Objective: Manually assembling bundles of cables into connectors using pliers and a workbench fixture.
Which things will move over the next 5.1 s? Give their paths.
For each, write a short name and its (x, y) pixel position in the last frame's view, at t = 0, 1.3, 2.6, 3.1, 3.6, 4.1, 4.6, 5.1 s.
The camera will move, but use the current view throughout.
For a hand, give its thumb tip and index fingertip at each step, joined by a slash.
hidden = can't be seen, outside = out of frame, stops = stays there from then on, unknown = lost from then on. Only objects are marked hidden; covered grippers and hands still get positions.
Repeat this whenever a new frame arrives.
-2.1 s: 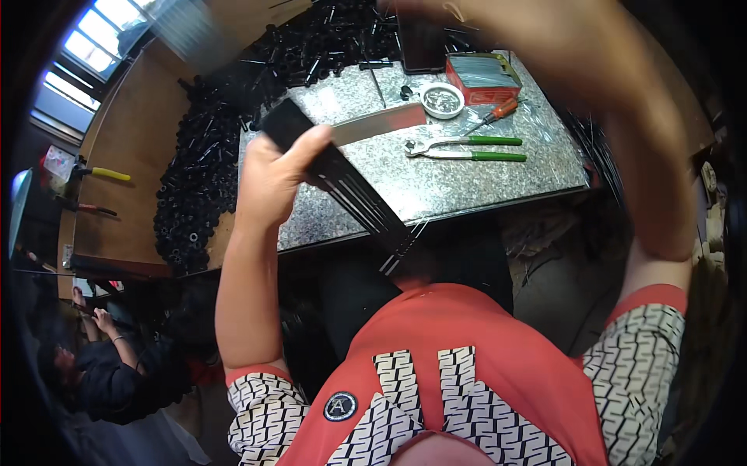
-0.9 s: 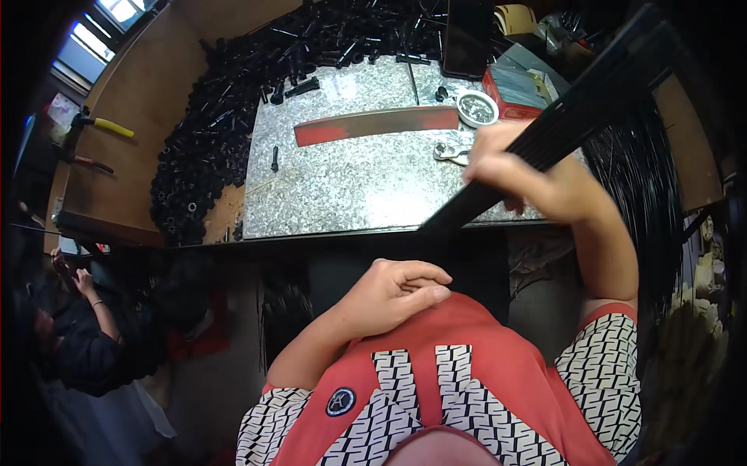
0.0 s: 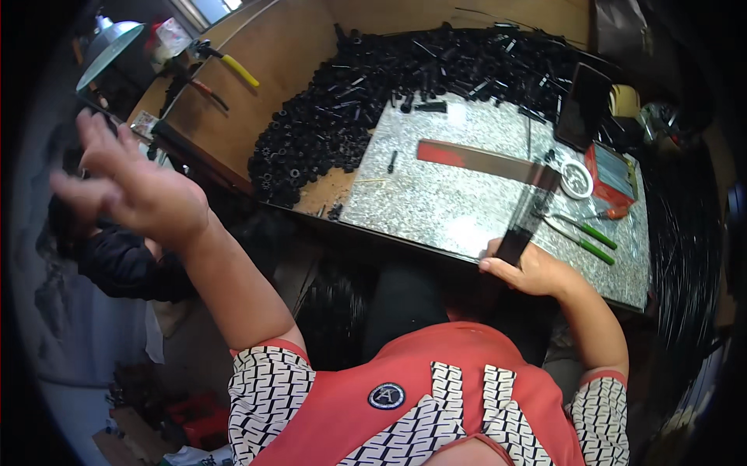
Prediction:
bundle of long black ribs: (509, 250) (505, 264) (495, 272) stops
small black plastic hub connector: hidden hidden (481, 178) (477, 192) (485, 193) (484, 192) (489, 194) (492, 197)
left hand: (94, 150)/(66, 161) (425, 125)/(415, 109) (480, 173)/(481, 155) (476, 189)/(480, 171) (483, 190)/(488, 171) (480, 189)/(486, 171) (484, 192)/(490, 176) (486, 195)/(493, 178)
right hand: (485, 263)/(490, 263) (500, 245)/(497, 252) (493, 243)/(488, 252) (490, 240)/(486, 251) stops

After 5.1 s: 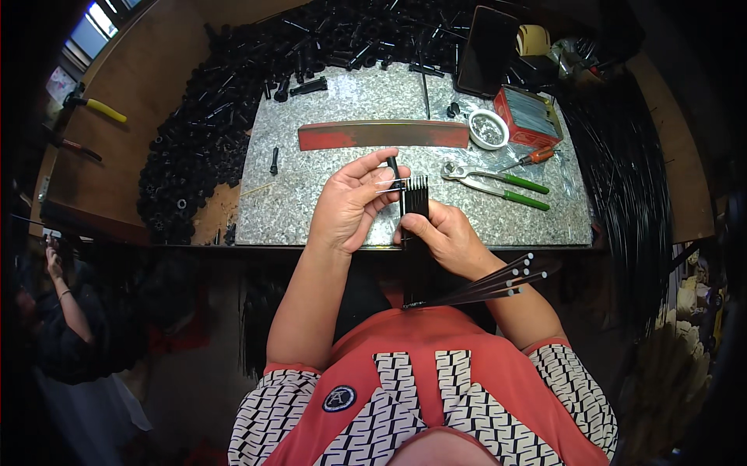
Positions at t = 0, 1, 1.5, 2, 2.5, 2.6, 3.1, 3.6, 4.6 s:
bundle of long black ribs: (416, 253) (414, 253) (415, 254) (408, 256) (412, 258) (412, 258) (406, 255) (436, 242) (403, 247)
small black plastic hub connector: (396, 174) (397, 180) (402, 188) (390, 188) (388, 189) (389, 189) (398, 188) (441, 177) (406, 178)
left hand: (387, 173)/(393, 151) (395, 200)/(400, 177) (396, 212)/(407, 187) (379, 202)/(399, 194) (372, 201)/(399, 190) (373, 201)/(401, 189) (380, 194)/(408, 191) (427, 187)/(440, 190) (392, 188)/(422, 178)
right hand: (405, 218)/(403, 230) (402, 231)/(410, 232) (403, 240)/(403, 241) (397, 240)/(405, 244) (398, 233)/(402, 243) (398, 234)/(400, 244) (400, 231)/(404, 242) (451, 236)/(448, 239) (347, 86)/(335, 77)

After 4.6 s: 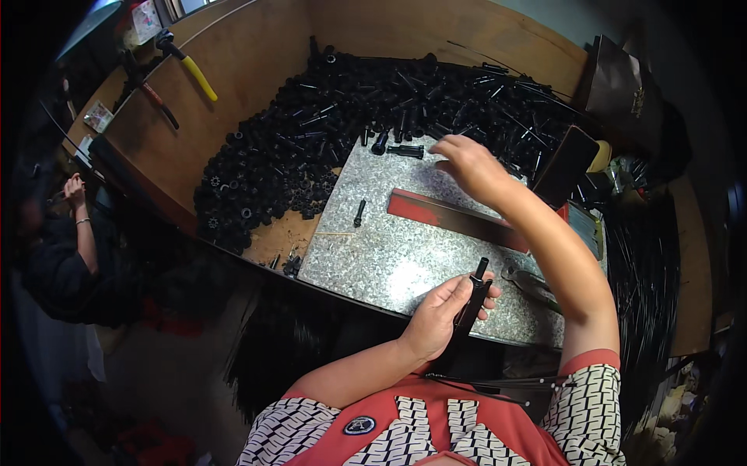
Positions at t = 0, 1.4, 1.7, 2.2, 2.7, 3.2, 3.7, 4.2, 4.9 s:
bundle of long black ribs: (460, 331) (477, 340) (477, 341) (473, 336) (477, 338) (466, 336) (459, 331) (462, 334) (458, 338)
black plastic stepped sleeve: (405, 150) (511, 272) (509, 271) (504, 270) (495, 268) (483, 263) (468, 255) (466, 260) (450, 261)
left hand: (468, 279)/(491, 275) (484, 299)/(505, 297) (485, 301)/(506, 297) (478, 292)/(500, 294) (476, 295)/(497, 288) (464, 292)/(486, 288) (456, 289)/(472, 276) (454, 294)/(478, 282) (450, 298)/(464, 275)
right hand: (444, 165)/(437, 152) (511, 283)/(512, 238) (508, 281)/(513, 240) (501, 278)/(506, 237) (490, 315)/(497, 289) (477, 308)/(499, 281) (463, 311)/(462, 321) (469, 310)/(457, 325) (462, 317)/(448, 323)

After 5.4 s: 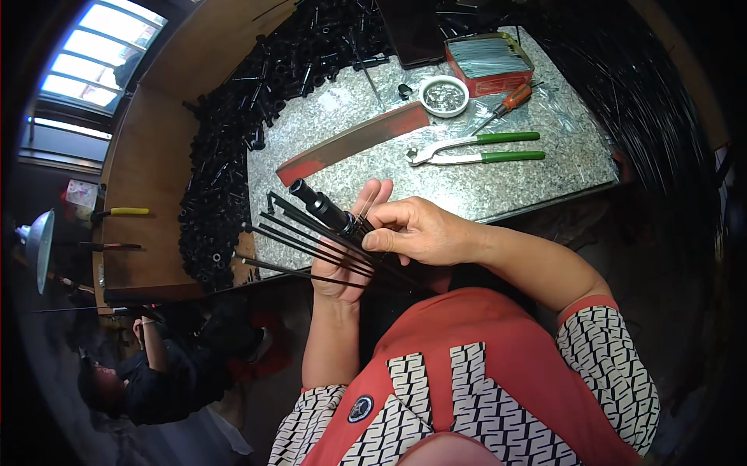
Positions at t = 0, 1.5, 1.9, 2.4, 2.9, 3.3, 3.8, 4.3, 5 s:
bundle of long black ribs: (368, 259) (276, 265) (281, 251) (276, 254) (280, 266) (294, 257) (251, 265) (276, 273) (309, 270)
black plastic stepped sleeve: (319, 205) (261, 231) (257, 221) (255, 238) (258, 251) (272, 244) (243, 258) (266, 270) (301, 267)
green-handled pliers: (473, 149) (473, 149) (473, 149) (473, 149) (473, 149) (473, 149) (466, 151) (448, 156) (428, 205)
left hand: (335, 223)/(375, 188) (283, 248)/(277, 233) (292, 247)/(263, 219) (306, 245)/(283, 229) (312, 247)/(289, 242) (330, 241)/(308, 233) (290, 240)/(291, 247) (321, 252)/(313, 253) (351, 298)/(332, 224)
right hand: (365, 241)/(389, 250) (310, 257)/(327, 248) (310, 253)/(333, 245) (319, 255)/(337, 251) (321, 263)/(332, 256) (343, 260)/(349, 240) (507, 168)/(513, 148) (480, 176)/(493, 162) (452, 199)/(460, 181)

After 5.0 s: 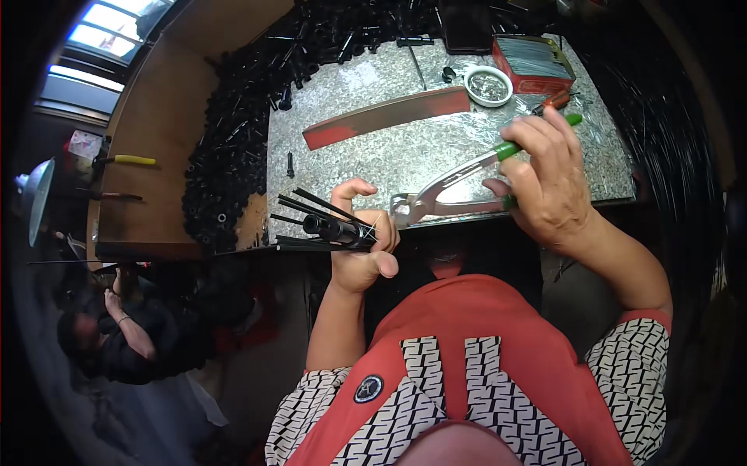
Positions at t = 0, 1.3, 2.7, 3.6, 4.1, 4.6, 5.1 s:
bundle of long black ribs: (341, 234) (351, 225) (361, 224) (365, 219) (369, 228) (315, 220) (329, 226)
black plastic stepped sleeve: (331, 230) (347, 220) (358, 222) (360, 216) (371, 226) (306, 213) (327, 224)
green-handled pliers: (479, 184) (459, 230) (461, 240) (476, 231) (480, 236) (488, 173) (498, 158)
left hand: (388, 269)/(368, 189) (420, 255)/(396, 216) (410, 272)/(397, 198) (409, 273)/(394, 197) (430, 263)/(391, 219) (322, 246)/(353, 211) (372, 263)/(364, 223)
right hand: (496, 183)/(512, 167) (487, 247)/(490, 211) (496, 265)/(486, 259) (508, 261)/(507, 195) (504, 266)/(498, 204) (521, 222)/(523, 196) (520, 189)/(541, 174)

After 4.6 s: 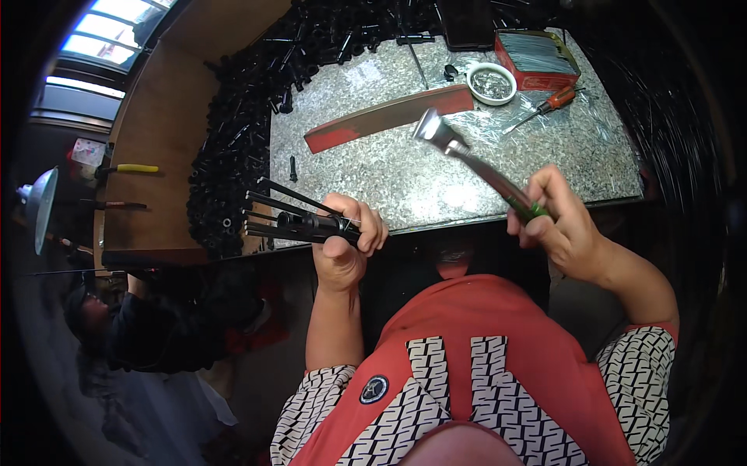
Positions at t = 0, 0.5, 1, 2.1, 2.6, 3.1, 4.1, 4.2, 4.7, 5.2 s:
bundle of long black ribs: (315, 228) (330, 235) (351, 223) (353, 212) (365, 246) (357, 229) (378, 228) (374, 231) (355, 228) (373, 239)
black plastic stepped sleeve: (306, 223) (327, 232) (350, 220) (357, 209) (376, 244) (366, 229) (390, 227) (385, 230) (365, 226) (384, 239)
green-handled pliers: (490, 175) (499, 159) (480, 194) (480, 203) (487, 266) (476, 243) (486, 225) (479, 232) (468, 233) (482, 75)
left hand: (323, 256)/(353, 218) (372, 272)/(365, 229) (408, 254)/(381, 222) (419, 247)/(388, 218) (412, 296)/(418, 221) (403, 279)/(409, 214) (430, 288)/(427, 215) (422, 281)/(417, 212) (404, 269)/(405, 213) (434, 263)/(403, 209)
right hand: (524, 226)/(526, 197) (522, 191)/(543, 175) (510, 181)/(525, 173) (527, 186)/(546, 196) (528, 304)/(527, 293) (517, 261)/(521, 240) (536, 235)/(500, 190) (533, 241)/(490, 202) (488, 254)/(491, 234) (516, 95)/(523, 90)

